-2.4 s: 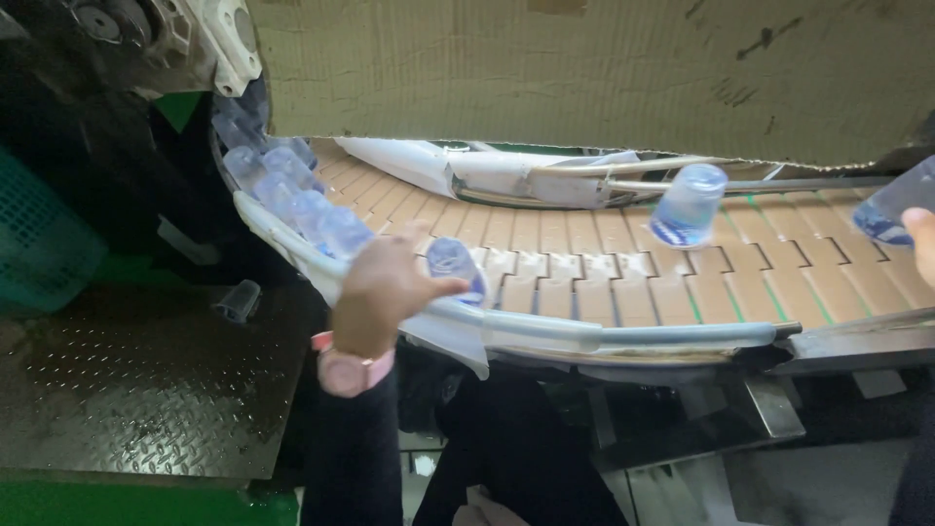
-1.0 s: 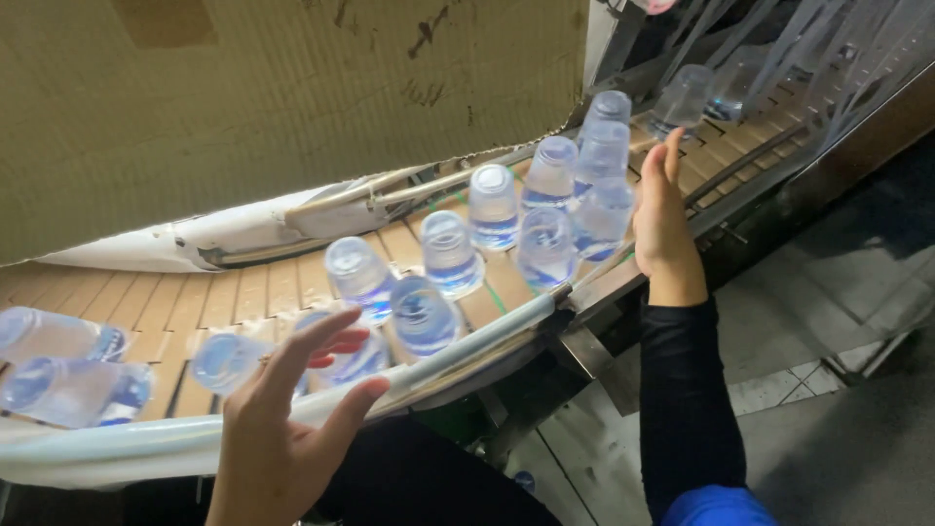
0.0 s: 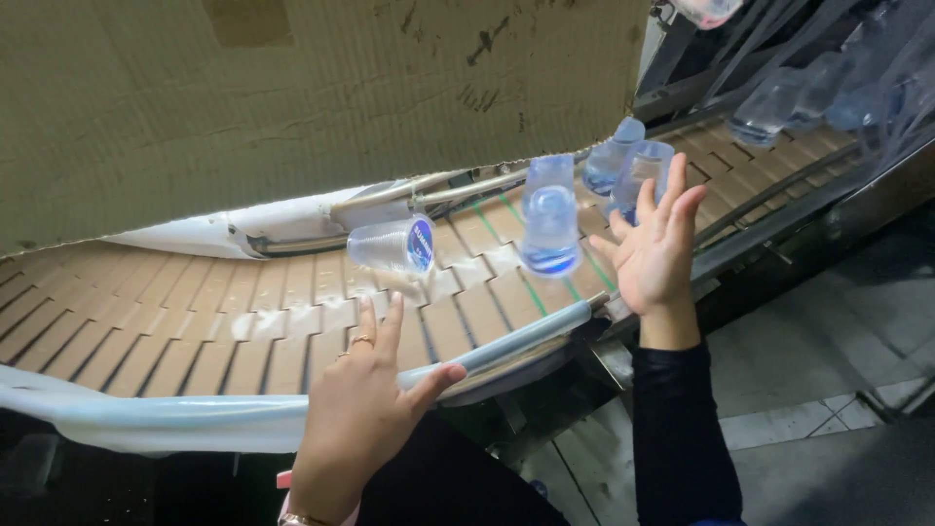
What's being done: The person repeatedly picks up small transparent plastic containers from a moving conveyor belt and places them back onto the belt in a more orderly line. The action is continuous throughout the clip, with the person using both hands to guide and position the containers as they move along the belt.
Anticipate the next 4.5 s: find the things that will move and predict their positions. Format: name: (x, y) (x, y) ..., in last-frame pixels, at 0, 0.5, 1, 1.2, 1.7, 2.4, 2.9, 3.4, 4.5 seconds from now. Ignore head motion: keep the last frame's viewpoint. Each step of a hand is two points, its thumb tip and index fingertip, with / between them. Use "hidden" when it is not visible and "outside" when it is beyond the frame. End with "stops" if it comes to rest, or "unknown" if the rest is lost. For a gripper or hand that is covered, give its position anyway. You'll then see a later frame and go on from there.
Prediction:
clear plastic water cup with blue lid: (392, 245) (392, 245) (510, 208) (470, 232) (547, 217) (656, 113) hidden hidden hidden
clear plastic water cup with blue lid: hidden hidden hidden hidden hidden hidden hidden (331, 278) (364, 270)
left hand: (461, 363)/(399, 295) (462, 361)/(408, 303) (423, 367)/(412, 313) (288, 338)/(253, 290) (384, 260)/(352, 182) (341, 411)/(313, 325) (383, 399)/(386, 368) (420, 368)/(387, 323) (435, 372)/(397, 311)
right hand: (708, 195)/(684, 155) (587, 199)/(552, 174) (560, 202)/(560, 204) (547, 189)/(548, 186) (526, 208)/(525, 187) (699, 135)/(679, 92) (655, 185)/(684, 164) (572, 213)/(568, 178) (383, 222)/(428, 266)

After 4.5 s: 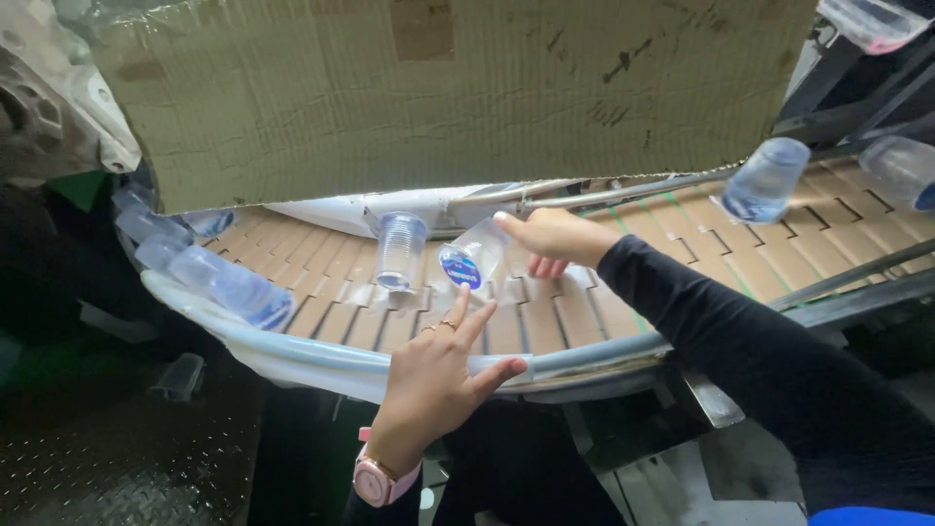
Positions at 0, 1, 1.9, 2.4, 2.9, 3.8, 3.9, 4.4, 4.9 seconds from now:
clear plastic water cup with blue lid: hidden hidden hidden hidden (418, 243) (638, 271) (616, 258) (806, 167) hidden
left hand: (526, 359)/(495, 299) (534, 418)/(517, 345) (545, 400)/(525, 350) (533, 387)/(514, 340) (537, 387)/(516, 338) (530, 398)/(510, 336) (484, 360)/(470, 311) (552, 304)/(537, 205) (457, 355)/(433, 285)
right hand: (493, 215)/(526, 263) (817, 226)/(730, 277) (906, 232)/(857, 189) (851, 213)/(834, 174) (853, 216)/(802, 176) (619, 277)/(622, 236) (611, 280)/(598, 221) (645, 257)/(652, 231) (765, 209)/(739, 227)

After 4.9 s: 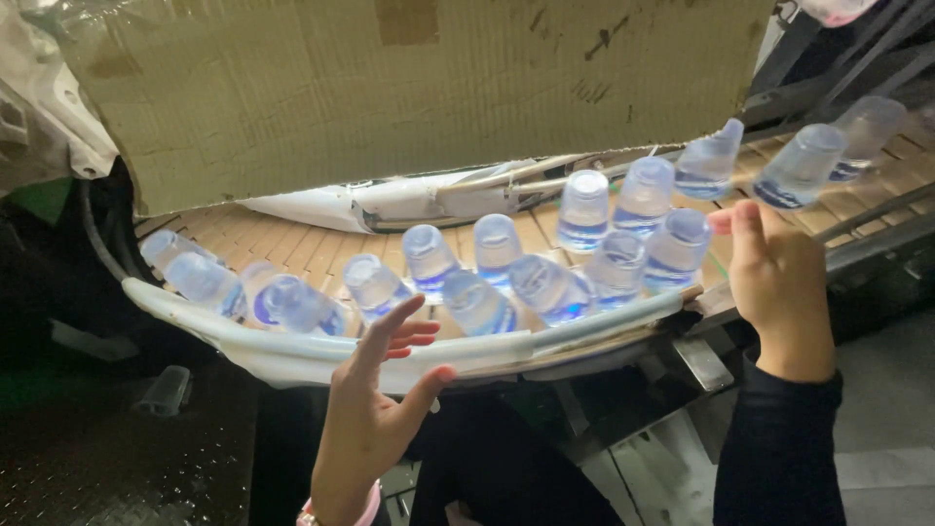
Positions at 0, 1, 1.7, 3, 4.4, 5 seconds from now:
left hand: (451, 371)/(422, 299) (520, 349)/(483, 304) (518, 348)/(483, 304) (375, 343)/(371, 315) (531, 349)/(515, 312) (527, 326)/(500, 289)
right hand: (747, 206)/(720, 223) (806, 220)/(808, 170) (652, 225)/(657, 209) (618, 249)/(579, 277) (842, 218)/(810, 167) (768, 191)/(686, 170)

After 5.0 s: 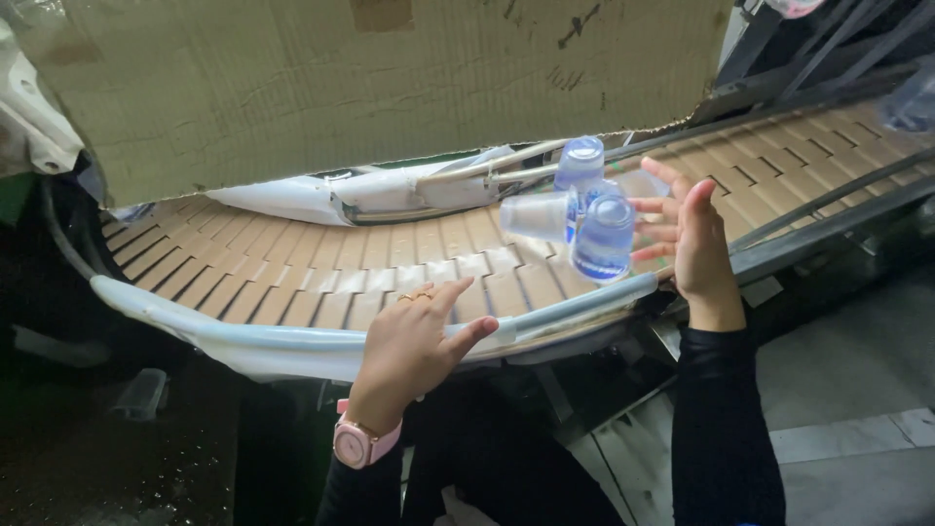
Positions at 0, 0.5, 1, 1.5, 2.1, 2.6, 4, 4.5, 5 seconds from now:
clear plastic water cup with blue lid: (538, 216) (538, 216) (545, 197) (707, 137) hidden hidden hidden hidden hidden
left hand: (497, 319)/(471, 283) (494, 314)/(466, 273) (477, 330)/(467, 291) (477, 337)/(470, 299) (479, 338)/(475, 310) (507, 339)/(470, 334) (493, 334)/(467, 282) (378, 288)/(328, 255) (422, 296)/(393, 251)
right hand: (726, 179)/(651, 160) (705, 178)/(697, 141) (551, 215)/(547, 168) (724, 148)/(699, 133) (840, 155)/(818, 108) (768, 192)/(759, 151) (602, 253)/(593, 204) (609, 223)/(612, 198) (584, 280)/(560, 253)

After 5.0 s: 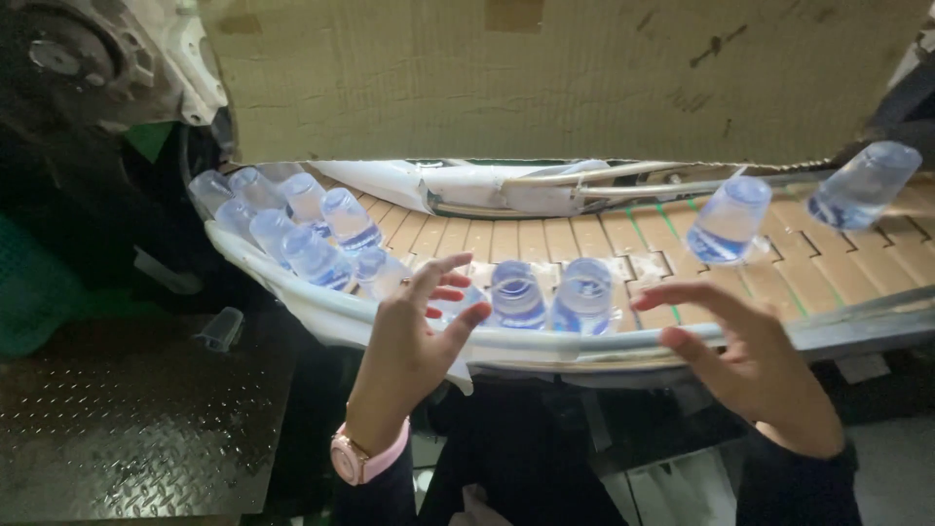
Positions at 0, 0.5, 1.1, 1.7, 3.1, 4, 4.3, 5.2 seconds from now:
left hand: (491, 313)/(469, 261) (489, 319)/(474, 272) (503, 324)/(491, 273) (548, 313)/(515, 268) (530, 299)/(508, 279) (529, 293)/(514, 289) (534, 293)/(514, 293) (570, 298)/(535, 246)
right hand: (666, 330)/(643, 296) (893, 233)/(827, 230) outside (901, 231)/(841, 184) (788, 217)/(712, 208) (914, 218)/outside outside (681, 250)/(706, 195)

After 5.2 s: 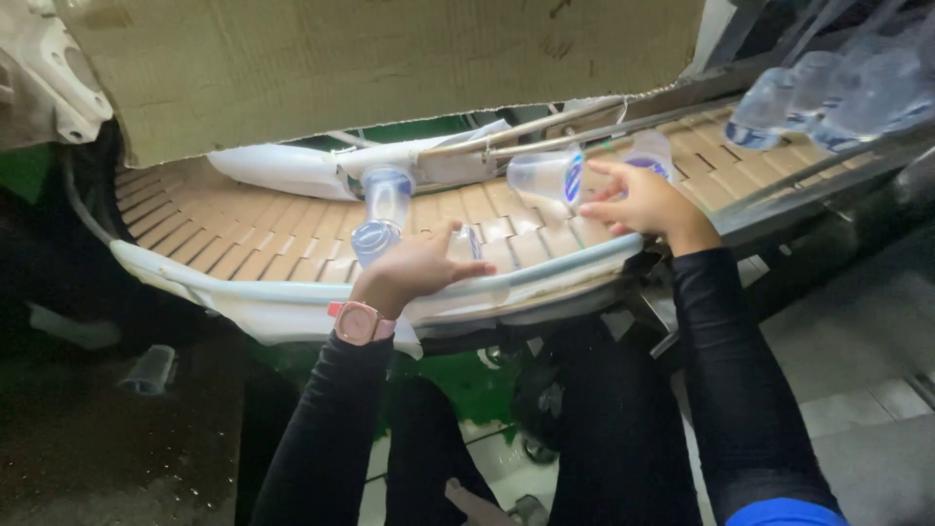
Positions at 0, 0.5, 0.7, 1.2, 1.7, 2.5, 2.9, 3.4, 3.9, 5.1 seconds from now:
clear plastic water cup with blue lid: (456, 245) (431, 193) (468, 233) (468, 233) hidden hidden hidden hidden hidden hidden
clear plastic water cup with blue lid: (387, 194) (387, 194) (387, 194) (358, 195) (545, 213) hidden hidden hidden hidden hidden
left hand: (496, 267)/(460, 227) (431, 231)/(431, 220) (457, 280)/(442, 206) (428, 279)/(406, 226) (541, 201)/(534, 183) (436, 308)/(424, 254) (447, 325)/(448, 305) (470, 296)/(439, 258) (465, 292)/(430, 260) (447, 262)/(441, 189)
right hand: (588, 209)/(602, 158) (536, 208)/(531, 165) (507, 222)/(485, 173) (728, 179)/(770, 151) (731, 169)/(742, 145) (826, 166)/(816, 136) (785, 178)/(776, 157) (760, 169)/(740, 132) (583, 223)/(584, 178) (649, 218)/(629, 198)

